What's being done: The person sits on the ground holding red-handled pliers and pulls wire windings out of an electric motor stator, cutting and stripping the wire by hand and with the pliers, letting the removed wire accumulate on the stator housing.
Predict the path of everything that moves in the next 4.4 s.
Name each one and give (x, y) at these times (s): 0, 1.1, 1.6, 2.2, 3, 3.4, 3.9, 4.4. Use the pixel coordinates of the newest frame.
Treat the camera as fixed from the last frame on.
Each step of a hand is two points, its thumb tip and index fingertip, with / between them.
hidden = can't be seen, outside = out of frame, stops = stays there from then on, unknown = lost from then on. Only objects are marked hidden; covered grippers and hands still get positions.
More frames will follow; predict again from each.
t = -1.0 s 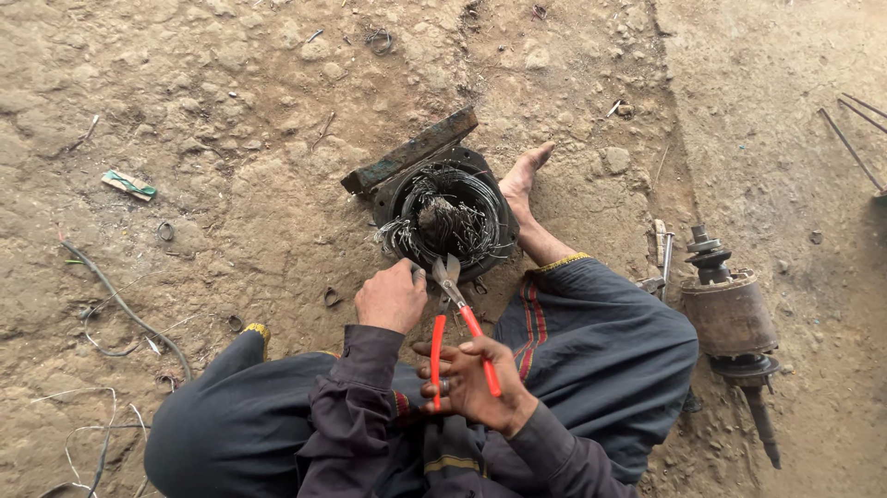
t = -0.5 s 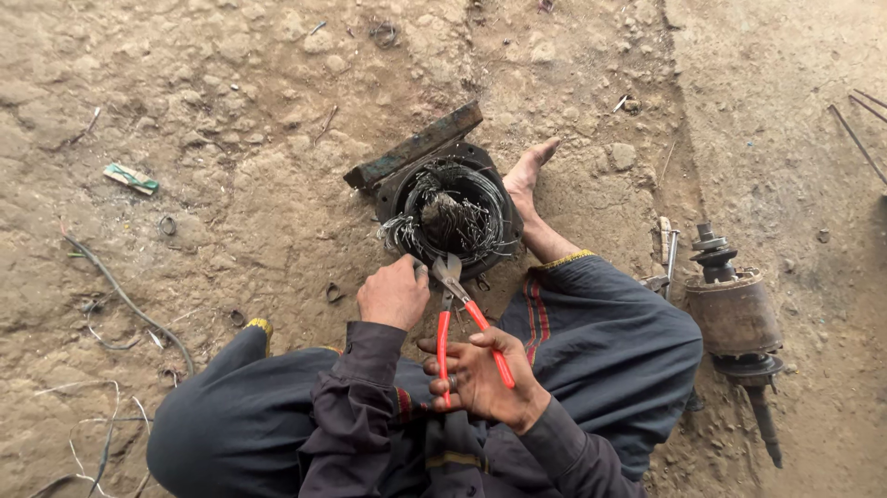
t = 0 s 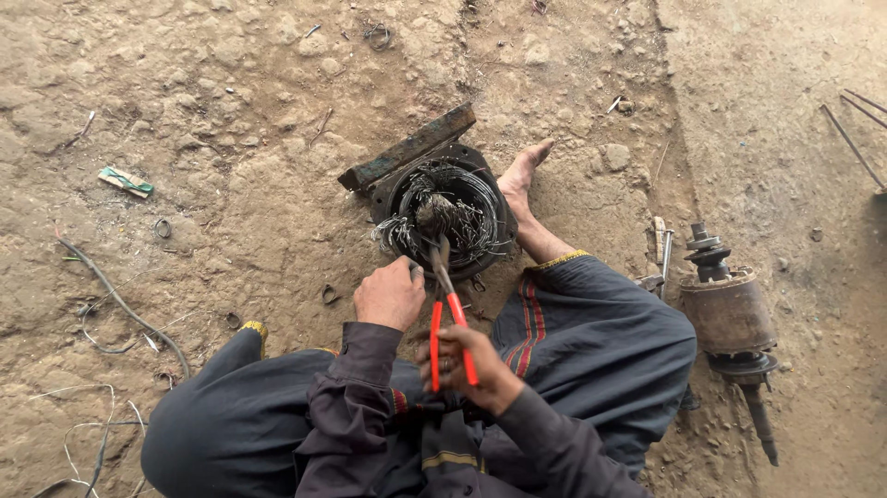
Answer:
red-handled pliers: (448, 310) (443, 285) (438, 281) (442, 288) (437, 299) (422, 318) (441, 307) (448, 310)
left hand: (424, 264)/(413, 269) (477, 301)/(444, 295) (442, 249)/(428, 257) (421, 250)/(420, 242) (345, 228)/(345, 216) (369, 221)/(371, 226) (396, 209)/(411, 224) (398, 214)/(427, 234)
right hand: (441, 327)/(415, 331) (431, 299)/(421, 311) (419, 295)/(414, 304) (421, 303)/(423, 310) (400, 324)/(405, 304) (391, 349)/(388, 332) (418, 333)/(416, 319) (425, 329)/(426, 312)

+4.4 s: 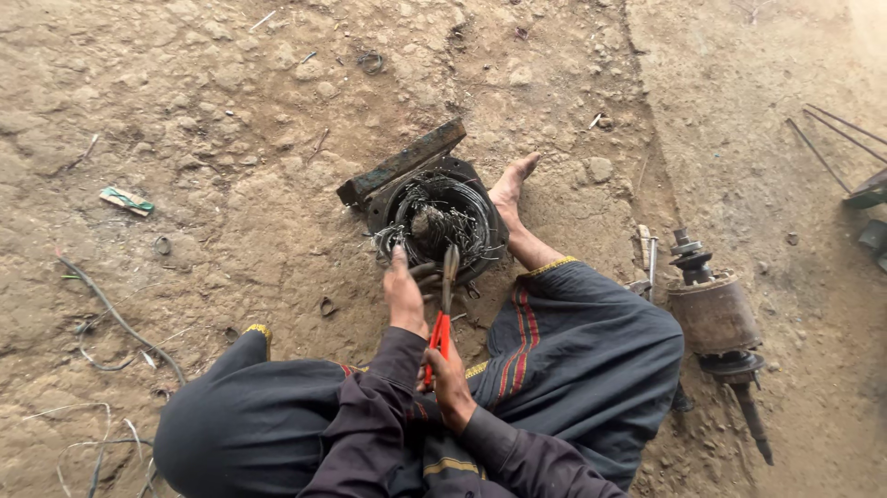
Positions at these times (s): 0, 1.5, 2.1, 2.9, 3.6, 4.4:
left hand: (394, 225)/(422, 244) (360, 247)/(391, 254) (361, 241)/(400, 250) (404, 238)/(416, 241) (427, 267)/(415, 262) (424, 254)/(422, 255)
right hand: (422, 336)/(422, 321) (438, 356)/(415, 358) (445, 363)/(408, 367) (436, 344)/(408, 335) (442, 360)/(409, 363) (412, 338)/(402, 326)

